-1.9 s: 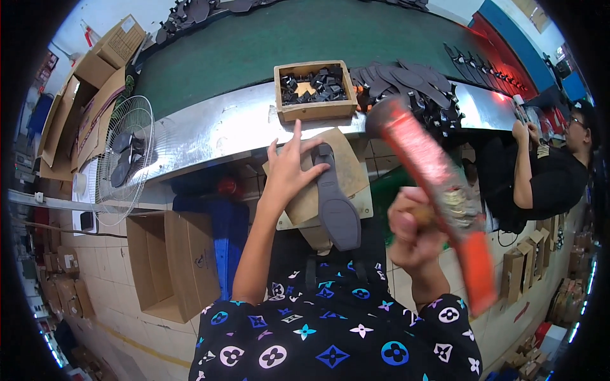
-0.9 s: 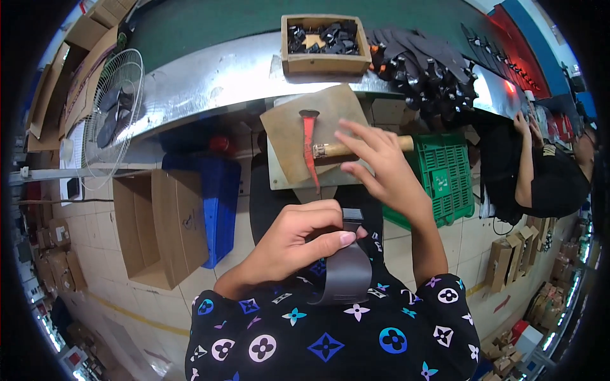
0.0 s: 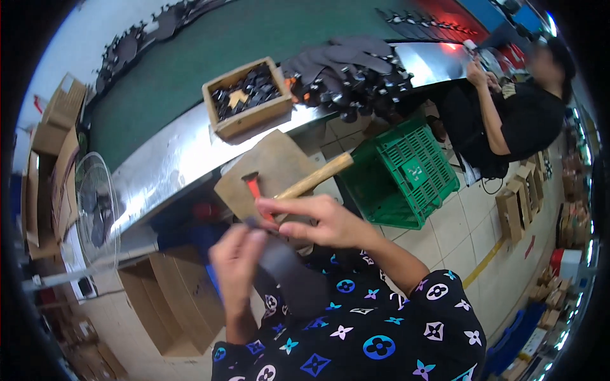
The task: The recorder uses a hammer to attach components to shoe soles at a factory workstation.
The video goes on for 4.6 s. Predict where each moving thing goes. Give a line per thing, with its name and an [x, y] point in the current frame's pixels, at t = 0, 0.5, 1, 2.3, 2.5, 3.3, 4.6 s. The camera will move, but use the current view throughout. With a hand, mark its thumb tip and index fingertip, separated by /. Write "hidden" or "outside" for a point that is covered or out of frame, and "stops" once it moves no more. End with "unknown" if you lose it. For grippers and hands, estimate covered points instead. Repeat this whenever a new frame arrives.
red-headed hammer: [297, 189] [297, 189] [289, 185] [367, 223] [369, 216] [346, 141] [263, 143]
dark heeled shoe sole: [286, 271] [84, 212] hidden hidden hidden hidden hidden
dark heeled shoe sole: hidden [362, 41] [175, 217] [252, 186] [252, 186] [252, 186] [290, 208]
left hand: [254, 232]/[260, 229] [112, 223]/[91, 224] [173, 194]/[160, 177] [215, 96]/[209, 91] [215, 93]/[210, 93] [270, 191]/[260, 180] [268, 166]/[258, 156]
right hand: [287, 226]/[267, 201] [384, 33]/[384, 35] [271, 199]/[272, 162] [360, 224]/[371, 231] [359, 221]/[368, 229] [302, 171]/[290, 157] [272, 159]/[274, 151]

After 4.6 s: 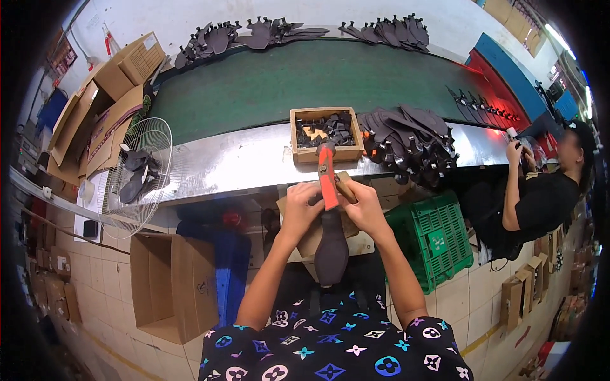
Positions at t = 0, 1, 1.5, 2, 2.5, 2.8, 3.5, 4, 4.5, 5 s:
red-headed hammer: [334, 181] [373, 208] [387, 207] [428, 253] [390, 221] [403, 207] [332, 224] stops
dark heeled shoe sole: [331, 243] [330, 241] [330, 240] [332, 242] [335, 240] [333, 248] [348, 341] [360, 347] [274, 229] [142, 175]
small black heel tip: hidden [328, 195] [327, 196] [328, 196] [330, 195] [334, 211] [352, 301] hidden hidden hidden
left hand: [327, 201]/[323, 190] [324, 203]/[327, 192] [328, 213]/[312, 172] [330, 213]/[304, 168] [333, 213]/[311, 167] [328, 217]/[331, 204] [348, 318]/[348, 317] [363, 329]/[363, 319] [227, 214]/[225, 213] [157, 185]/[134, 185]
right hand: [336, 197]/[340, 191] [368, 229]/[370, 210] [376, 228]/[379, 213] [409, 261]/[419, 233] [372, 237]/[372, 224] [390, 227]/[392, 210] [365, 308]/[342, 292] [363, 320]/[349, 316] [386, 221]/[379, 207] [407, 134]/[413, 130]

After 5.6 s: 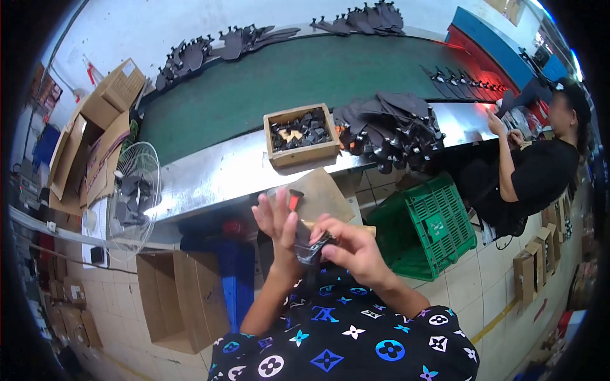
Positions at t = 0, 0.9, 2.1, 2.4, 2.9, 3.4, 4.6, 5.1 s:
red-headed hammer: [307, 217] [423, 230] [358, 178] [331, 172] [305, 186] [334, 196] [350, 195] [319, 215]
dark heeled shoe sole: [307, 257] [311, 232] [311, 230] [318, 231] [328, 234] [327, 235] [332, 267] [341, 328]
small black heel tip: hidden hidden [329, 191] [311, 190] hidden hidden [319, 228] [325, 285]
left hand: [326, 222]/[290, 210] [314, 156]/[307, 145] [306, 189]/[298, 185] [311, 193]/[305, 183] [310, 201]/[306, 189] [311, 201]/[311, 188] [316, 241]/[318, 232] [321, 306]/[330, 306]
right hand: [323, 252]/[316, 247] [400, 237]/[395, 235] [334, 199]/[334, 189] [322, 193]/[321, 185] [311, 200]/[313, 189] [339, 222]/[340, 205] [350, 216]/[351, 199] [336, 274]/[310, 269]

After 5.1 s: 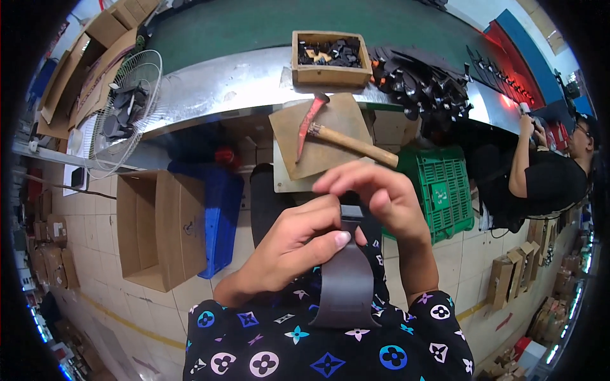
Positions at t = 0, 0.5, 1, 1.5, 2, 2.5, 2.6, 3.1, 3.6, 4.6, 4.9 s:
red-headed hammer: [335, 137] [335, 137] [335, 137] [335, 137] [335, 137] [335, 137] [335, 137] [335, 137] [345, 149] [447, 242] [442, 198]
dark heeled shoe sole: [346, 276] [374, 275] [363, 297] [375, 296] [379, 274] [331, 179] [240, 66] hidden hidden hidden hidden
dark heeled shoe sole: hidden hidden hidden hidden hidden hidden hidden hidden [329, 160] [370, 147] [370, 147]
small black heel tip: [352, 211] [392, 224] [406, 259] [395, 246] hidden hidden hidden hidden hidden hidden hidden
left hand: [345, 238]/[351, 242] [375, 251]/[377, 244] [377, 274]/[379, 282] [376, 268]/[380, 258] [366, 244]/[369, 234] [276, 133]/[264, 142] [176, 85]/[172, 97] [238, 93]/[197, 55] [314, 120]/[304, 111] [307, 51]/[306, 50] [345, 67]/[347, 66]
right hand: [376, 195]/[335, 188] [402, 246]/[368, 212] [424, 272]/[391, 241] [399, 265]/[367, 233] [382, 235]/[360, 236] [410, 94]/[397, 81] [454, 60]/[462, 58] [393, 44]/[389, 44] [348, 165]/[372, 143] [434, 218]/[422, 227] [427, 202]/[413, 214]

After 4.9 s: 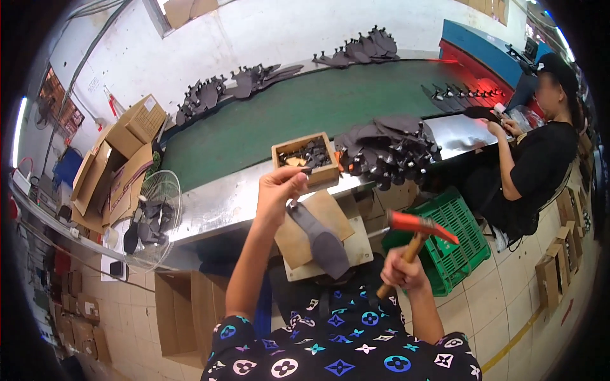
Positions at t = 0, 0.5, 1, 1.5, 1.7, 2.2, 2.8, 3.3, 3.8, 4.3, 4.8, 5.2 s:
red-headed hammer: [413, 248] [383, 236] [374, 226] [324, 186] [322, 190] [318, 197] [324, 210] [336, 198] [336, 202] [322, 232] stops
dark heeled shoe sole: [319, 240] [319, 240] [321, 238] [326, 250] [325, 251] [326, 252] [325, 254] [323, 252] [327, 271] [313, 317] [310, 316] [315, 314]
small black heel tip: [306, 171] [337, 246] [342, 237] [312, 205] [313, 206] [311, 207] [311, 208] [311, 210] [318, 233] [330, 287] stops
left hand: [302, 174]/[305, 171] [326, 256]/[329, 240] [303, 205]/[292, 195] [313, 213]/[309, 203] [315, 214]/[311, 204] [311, 215]/[310, 203] [314, 218]/[304, 198] [317, 227]/[291, 194] [321, 244]/[320, 241] [330, 303]/[343, 302] [330, 301]/[352, 308] [333, 297]/[361, 292]
right hand: [399, 256]/[393, 270] [340, 257]/[340, 239] [342, 245]/[346, 236] [319, 208]/[319, 201] [318, 206]/[318, 200] [321, 210]/[321, 204] [332, 224]/[334, 215] [339, 224]/[342, 213] [338, 217]/[337, 199] [333, 272]/[316, 286] [331, 272]/[319, 296] [342, 273]/[320, 294]

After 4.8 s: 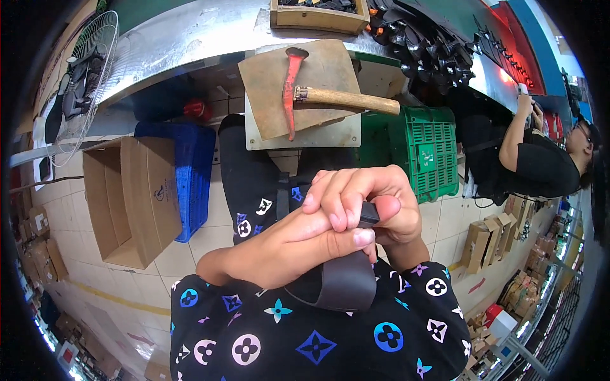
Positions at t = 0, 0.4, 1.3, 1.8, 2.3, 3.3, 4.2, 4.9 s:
red-headed hammer: [329, 97] [329, 97] [329, 97] [329, 97] [321, 98] [431, 153] [376, 36] [323, 52]
dark heeled shoe sole: [345, 271] [353, 270] [315, 193] [68, 75] hidden hidden hidden hidden
dark heeled shoe sole: hidden hidden hidden [459, 10] [259, 91] [305, 98] [293, 109] [315, 128]
small black heel tip: hidden hidden hidden hidden hidden outside [341, 51] [313, 65]
left hand: [364, 234]/[378, 242] [375, 232]/[397, 221] [279, 124]/[295, 131] [92, 67]/[55, 86] [264, 59]/[256, 44] outside [318, 55]/[310, 42] [305, 71]/[309, 56]
right hand: [407, 203]/[348, 223] [417, 206]/[347, 218] [378, 129]/[360, 101] [471, 19]/[473, 10] [332, 110]/[357, 83] [405, 149]/[405, 128] [347, 63]/[343, 56] [331, 71]/[334, 54]

